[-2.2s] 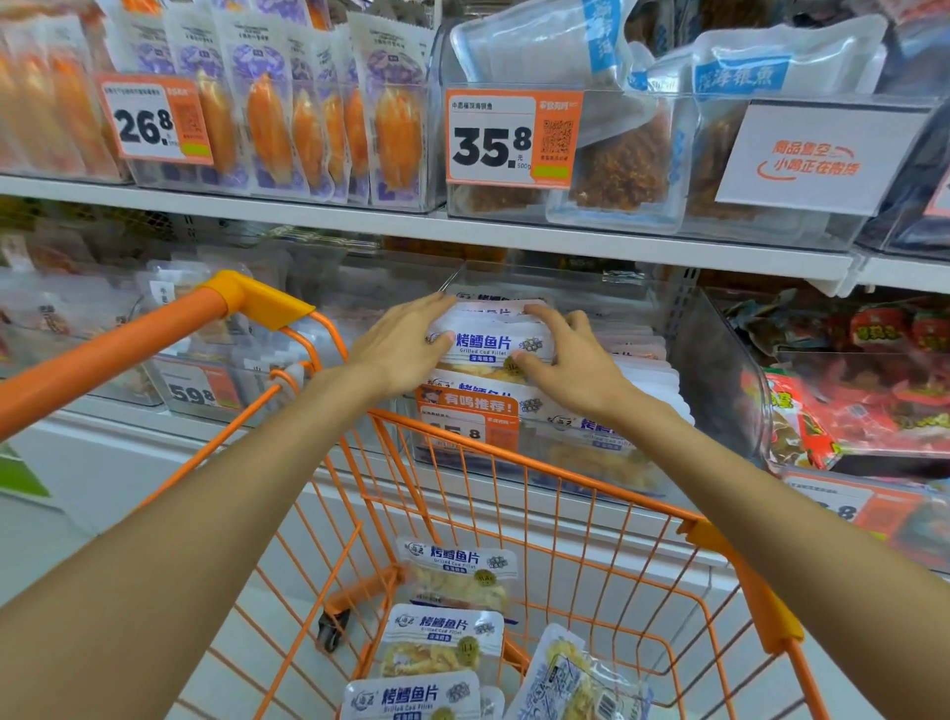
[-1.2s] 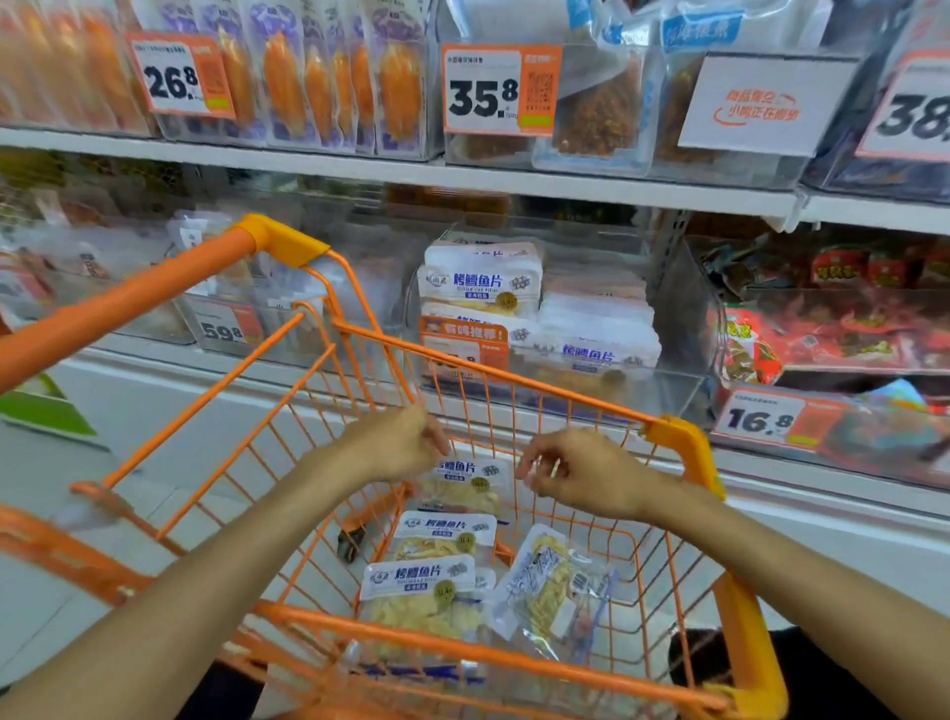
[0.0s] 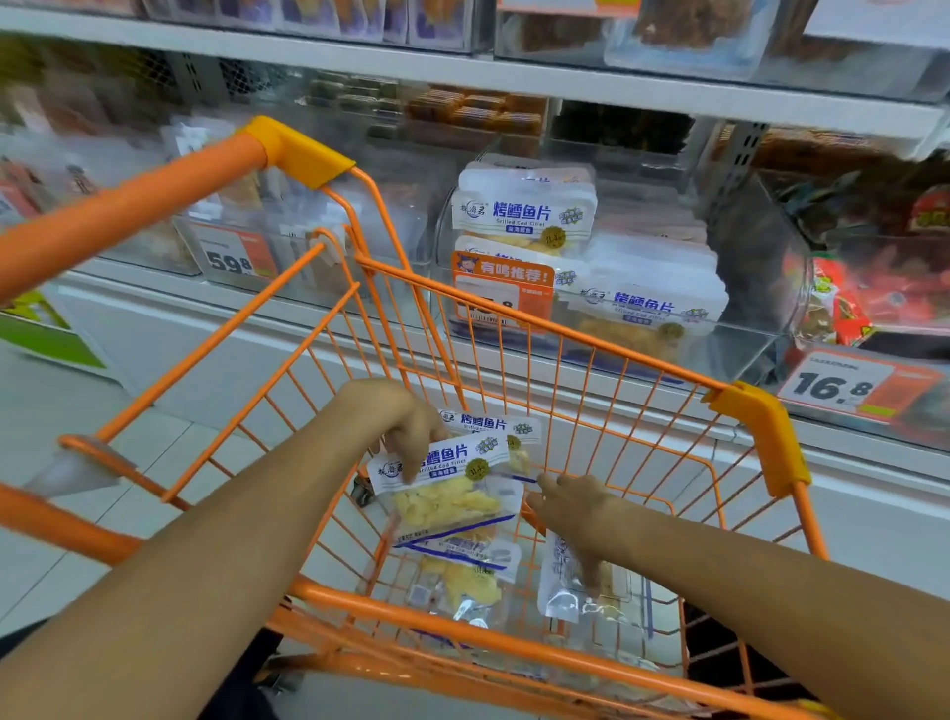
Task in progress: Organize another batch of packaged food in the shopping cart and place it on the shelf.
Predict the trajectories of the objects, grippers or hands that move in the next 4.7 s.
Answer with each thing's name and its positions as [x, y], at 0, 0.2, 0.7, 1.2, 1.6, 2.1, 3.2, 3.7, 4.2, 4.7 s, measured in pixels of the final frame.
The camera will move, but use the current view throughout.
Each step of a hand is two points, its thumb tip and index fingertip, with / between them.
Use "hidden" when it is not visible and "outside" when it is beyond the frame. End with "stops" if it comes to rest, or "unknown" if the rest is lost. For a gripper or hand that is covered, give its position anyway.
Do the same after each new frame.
white and purple cod fillet packet: [448, 490] [450, 492] [487, 383] [518, 450] hidden hidden hidden [509, 219] [546, 168] [541, 188]
white and purple cod fillet packet: [594, 586] [614, 583] [497, 453] [548, 385] [544, 320] [541, 172] [550, 163] [552, 123] [554, 78] [546, 138]
left hand: [414, 475]/[438, 451] [437, 465]/[432, 451] [497, 368]/[488, 388] [544, 358]/[547, 357] [536, 311]/[543, 290] [515, 170]/[489, 126] [524, 175]/[519, 156] [474, 178]/[509, 187] [515, 166]/[540, 122] [500, 189]/[483, 152]
right hand: [573, 567]/[525, 483] [585, 562]/[564, 504] [525, 424]/[534, 406] [567, 351]/[579, 341] [567, 342]/[576, 294] [580, 181]/[590, 180] [619, 147]/[604, 165] [585, 218]/[563, 142] [572, 189]/[602, 153] [575, 207]/[595, 203]

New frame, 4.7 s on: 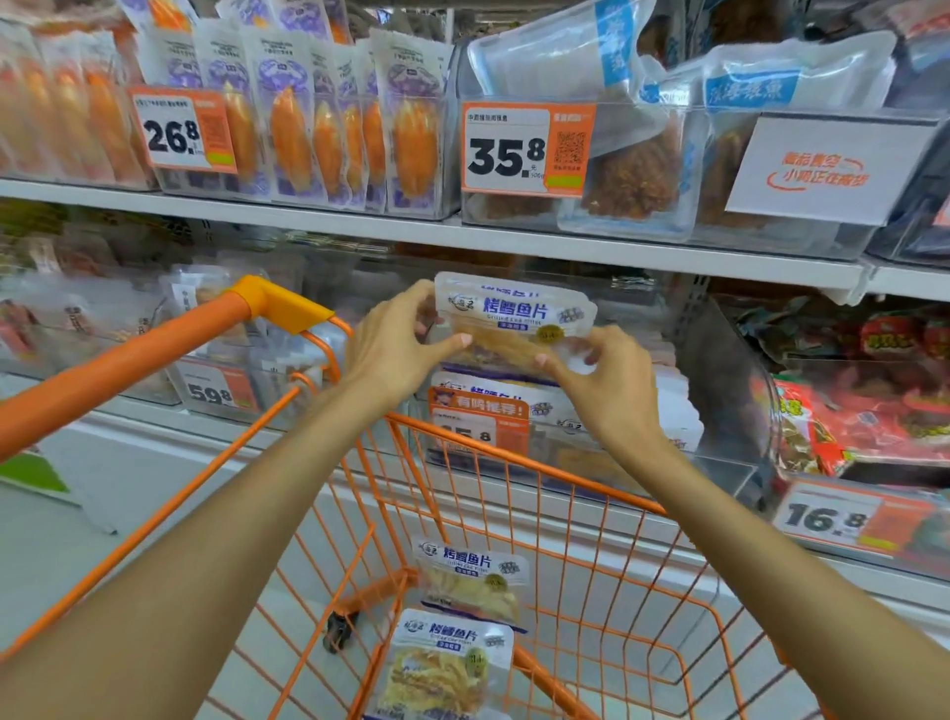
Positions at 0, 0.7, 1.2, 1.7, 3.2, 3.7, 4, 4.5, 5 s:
white and purple cod fillet packet: [511, 327] [508, 329] [484, 337] [494, 352] [496, 365] stops
white and purple cod fillet packet: [441, 667] [441, 667] [441, 667] [441, 667] [441, 667] [442, 665] [413, 662] [349, 656] [386, 626]
left hand: [470, 334]/[453, 300] [472, 328]/[436, 310] [449, 338]/[413, 328] [447, 354]/[437, 352] [431, 563]/[419, 580] [451, 650]/[428, 640] unknown
right hand: [542, 347]/[562, 341] [552, 350]/[554, 355] [528, 352]/[534, 351] [542, 363]/[551, 364] [544, 662]/[549, 656] outside/[484, 636] outside outside/[462, 700] [560, 711]/[528, 696]

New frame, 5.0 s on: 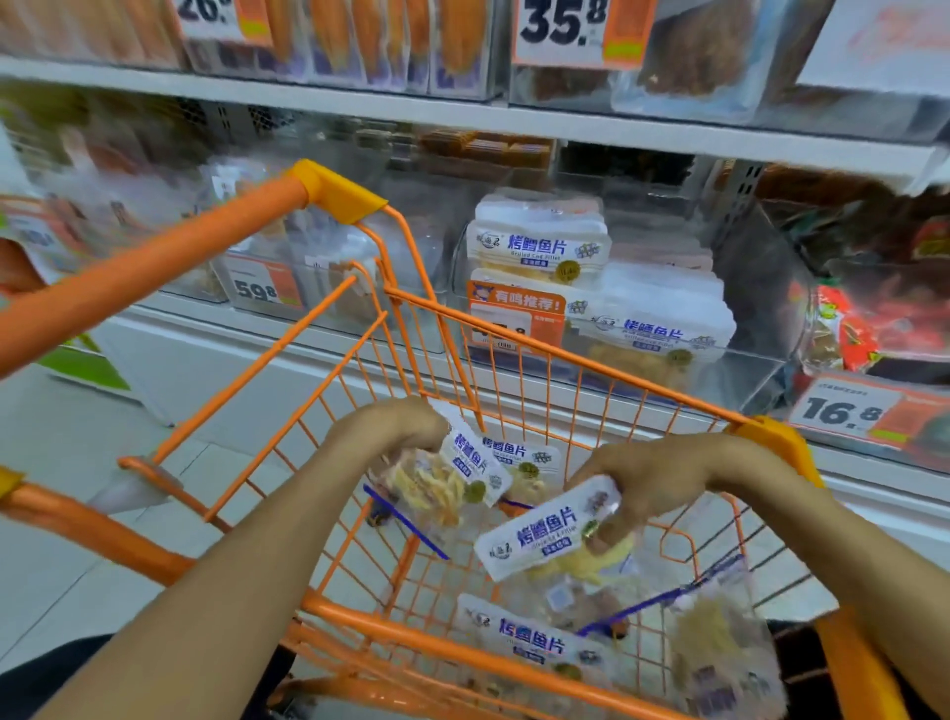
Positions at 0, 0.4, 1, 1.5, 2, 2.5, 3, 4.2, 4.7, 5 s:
white and purple cod fillet packet: [433, 480] [520, 452] [566, 194] [565, 173] [564, 154] [554, 183] [549, 184] [568, 185] stops
white and purple cod fillet packet: [572, 564] [539, 401] [567, 270] [566, 193] [555, 205] [535, 229] [532, 235] [547, 239] [566, 231] [555, 226]
left hand: [430, 438]/[429, 437] [493, 307]/[503, 346] [528, 274]/[537, 241] [534, 201]/[495, 176] [525, 216]/[483, 168] [508, 234]/[464, 217] [483, 228]/[443, 178] [510, 224]/[487, 230] [520, 241]/[481, 187] [511, 234]/[475, 221]
right hand: [585, 544]/[558, 532] [563, 406]/[565, 385] [601, 280]/[630, 224] [596, 216]/[622, 186] [578, 213]/[622, 197] [574, 256]/[601, 246] [571, 214]/[584, 206] [590, 246]/[573, 224] [596, 252]/[586, 215] [582, 254]/[587, 218]

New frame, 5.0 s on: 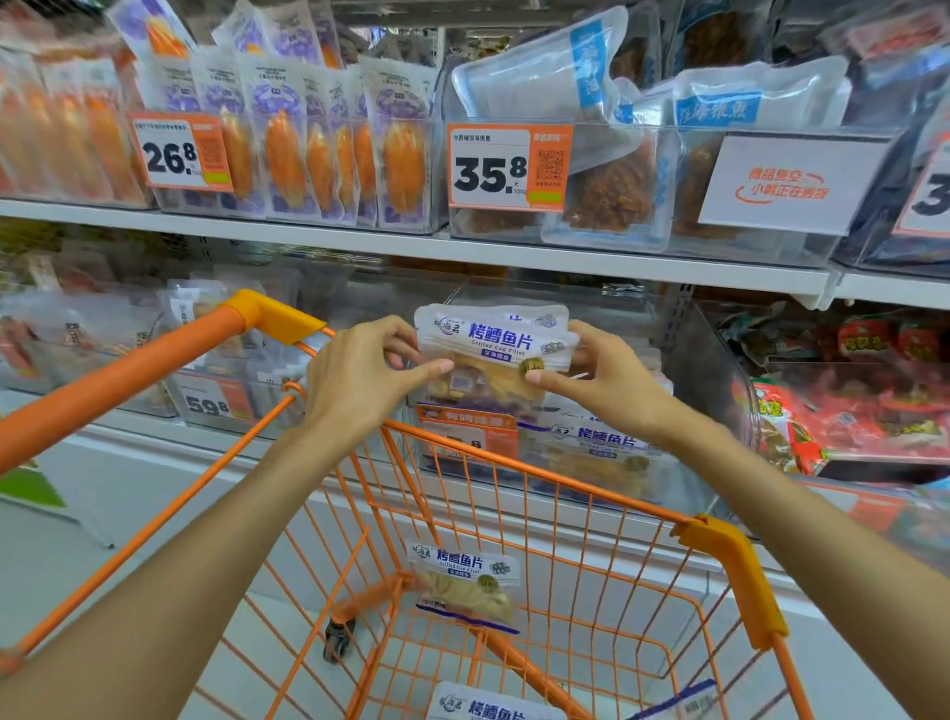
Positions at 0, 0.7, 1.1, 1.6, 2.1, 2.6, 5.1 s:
white and purple cod fillet packet: [505, 315] [496, 307] [495, 327] [493, 339] [482, 345] [477, 346] [489, 364]
white and purple cod fillet packet: [491, 358] [491, 349] [482, 369] [479, 377] [476, 379] [471, 383] [489, 398]
white and purple cod fillet packet: [494, 705] [494, 705] [494, 705] [494, 705] [494, 705] [494, 705] outside
white and purple cod fillet packet: [678, 705] [678, 705] [678, 705] [678, 705] [678, 705] [678, 705] outside
left hand: [455, 359]/[422, 346] [453, 344]/[424, 331] [451, 365]/[428, 334] [441, 368]/[430, 318] [440, 351]/[442, 309] [434, 342]/[434, 327] outside/[481, 673]
right hand: [526, 375]/[529, 339] [519, 383]/[552, 330] [515, 402]/[550, 352] [516, 406]/[531, 374] [528, 395]/[519, 340] [523, 360]/[515, 339] outside/[530, 692]

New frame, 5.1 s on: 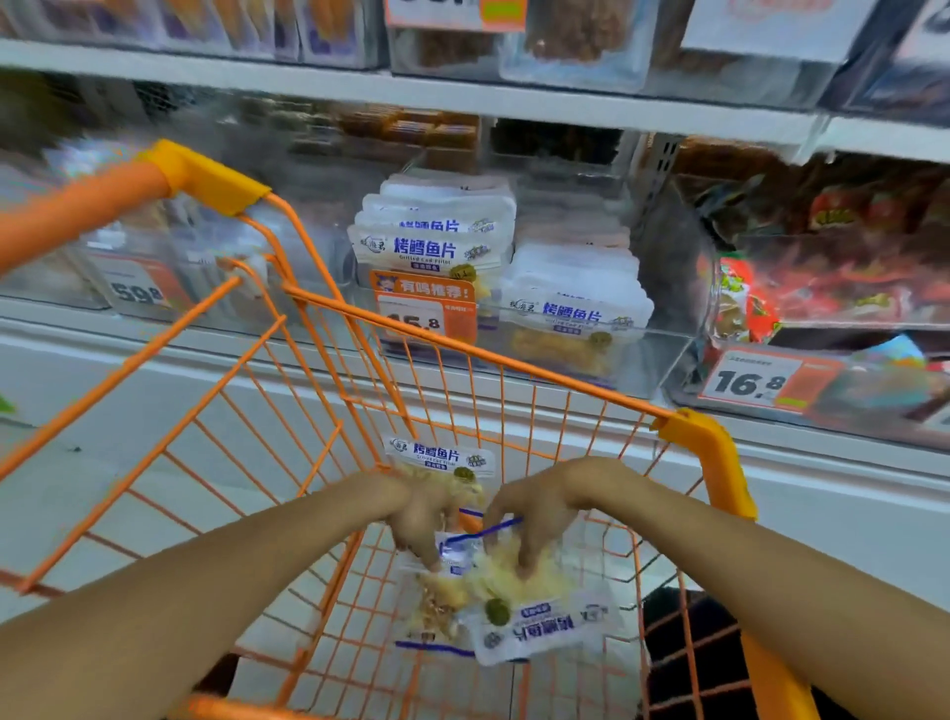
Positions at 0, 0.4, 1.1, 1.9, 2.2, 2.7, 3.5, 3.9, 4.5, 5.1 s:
white and purple cod fillet packet: [438, 601] [405, 497] [512, 469] [593, 317] [625, 258] [695, 185] hidden hidden hidden hidden
white and purple cod fillet packet: [531, 594] [493, 489] [535, 387] [526, 338] [527, 324] [605, 186] [604, 313] [616, 228] [611, 248] [590, 270]
left hand: [438, 572]/[443, 531] [438, 429]/[425, 427] [490, 341]/[503, 359] [480, 320]/[491, 291] [487, 317]/[493, 282] [598, 227]/[570, 185] [619, 224]/[580, 292] [598, 243]/[606, 216] [581, 264]/[573, 194] [542, 273]/[563, 224]
right hand: [514, 577]/[486, 542] [490, 471]/[485, 447] [532, 350]/[555, 295] [567, 352]/[558, 304] [569, 332]/[563, 293] [623, 223]/[598, 237] [618, 294]/[615, 226] [630, 282]/[625, 257] [614, 285]/[625, 283] [623, 271]/[628, 194]

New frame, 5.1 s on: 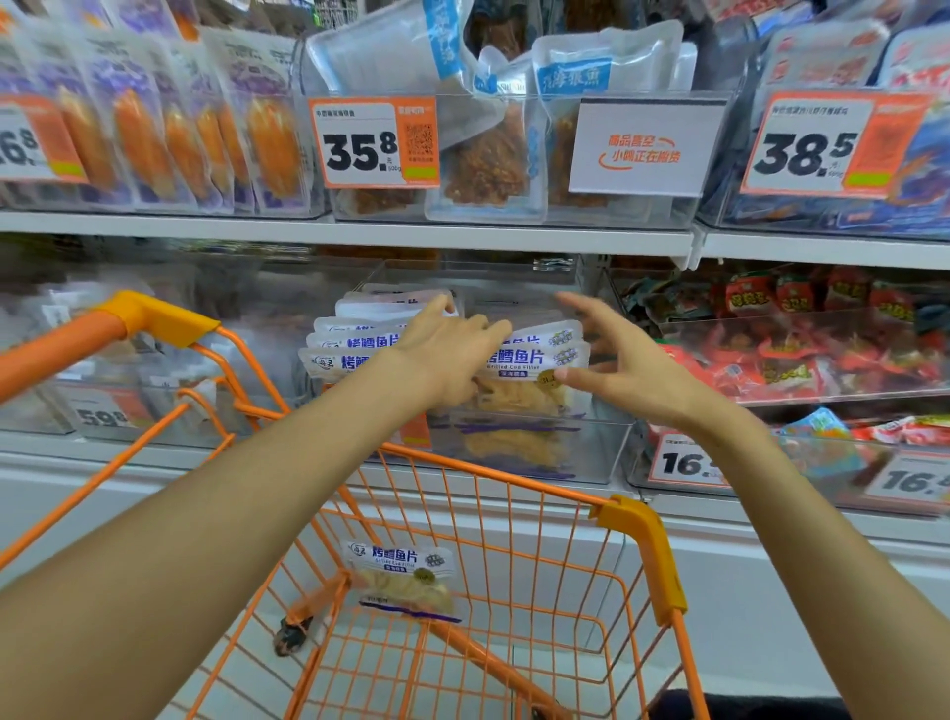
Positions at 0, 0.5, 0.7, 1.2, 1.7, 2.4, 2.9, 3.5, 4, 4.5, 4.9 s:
white and purple cod fillet packet: [522, 374] [528, 389] [520, 391] [514, 424] stops
white and purple cod fillet packet: [402, 579] [402, 579] [402, 579] [402, 579] [402, 579] [402, 579] [402, 579] [387, 609] [425, 475] [539, 357] [531, 375]
left hand: [482, 378]/[497, 332] [505, 357]/[515, 325] [494, 360]/[508, 339] [492, 379]/[495, 386] [490, 383]/[495, 369] [467, 384]/[497, 378] [378, 520]/[387, 524] [344, 609]/[332, 588] [365, 428]/[340, 456] [489, 311]/[489, 308] [476, 350]/[471, 343]
right hand: [552, 373]/[549, 305] [566, 386]/[562, 348] [542, 379]/[538, 340] [543, 406]/[541, 392] [551, 400]/[536, 385] [572, 402]/[543, 385] [477, 503]/[450, 498] [435, 573]/[400, 545] [457, 495]/[441, 457] [570, 360]/[564, 348] [555, 382]/[554, 368]

